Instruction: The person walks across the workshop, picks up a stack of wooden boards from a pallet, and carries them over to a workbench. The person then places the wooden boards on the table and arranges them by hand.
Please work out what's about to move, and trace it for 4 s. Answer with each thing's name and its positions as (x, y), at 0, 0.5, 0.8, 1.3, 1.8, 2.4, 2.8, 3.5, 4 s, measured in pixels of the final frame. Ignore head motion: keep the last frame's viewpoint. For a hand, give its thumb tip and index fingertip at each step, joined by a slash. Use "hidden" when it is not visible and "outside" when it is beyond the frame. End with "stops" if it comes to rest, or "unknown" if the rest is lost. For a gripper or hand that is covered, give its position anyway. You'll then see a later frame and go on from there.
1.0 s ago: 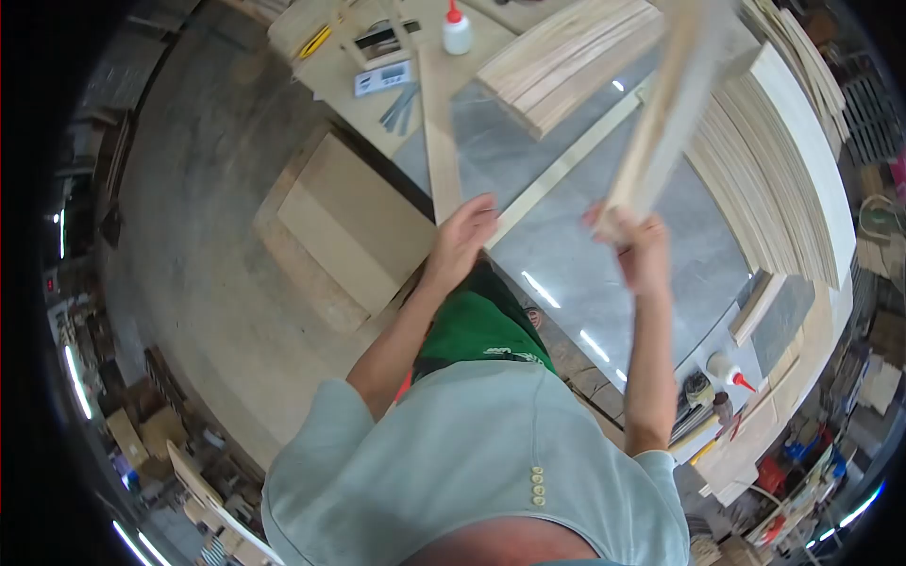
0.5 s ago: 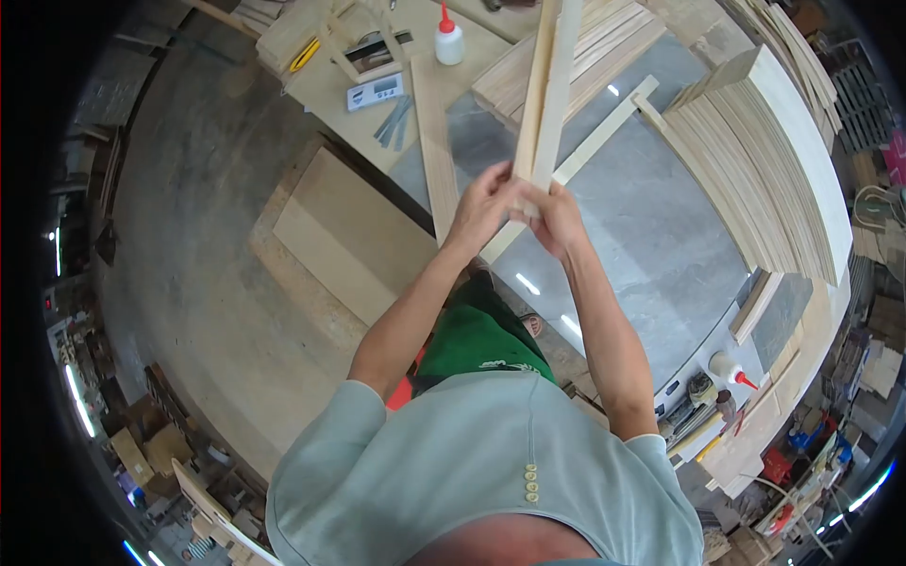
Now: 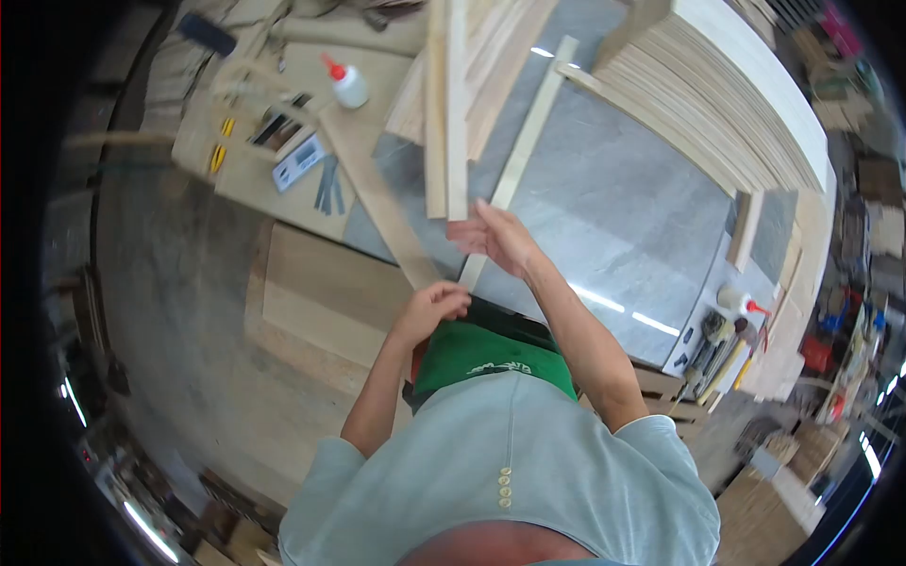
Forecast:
left hand: (459, 294)/(465, 288) (655, 67)/(636, 43) (687, 8)/outside (694, 18)/(669, 12) unknown
right hand: (482, 205)/(462, 215) (802, 230)/(790, 224) (830, 183)/(822, 185) (823, 177)/(814, 173) unknown

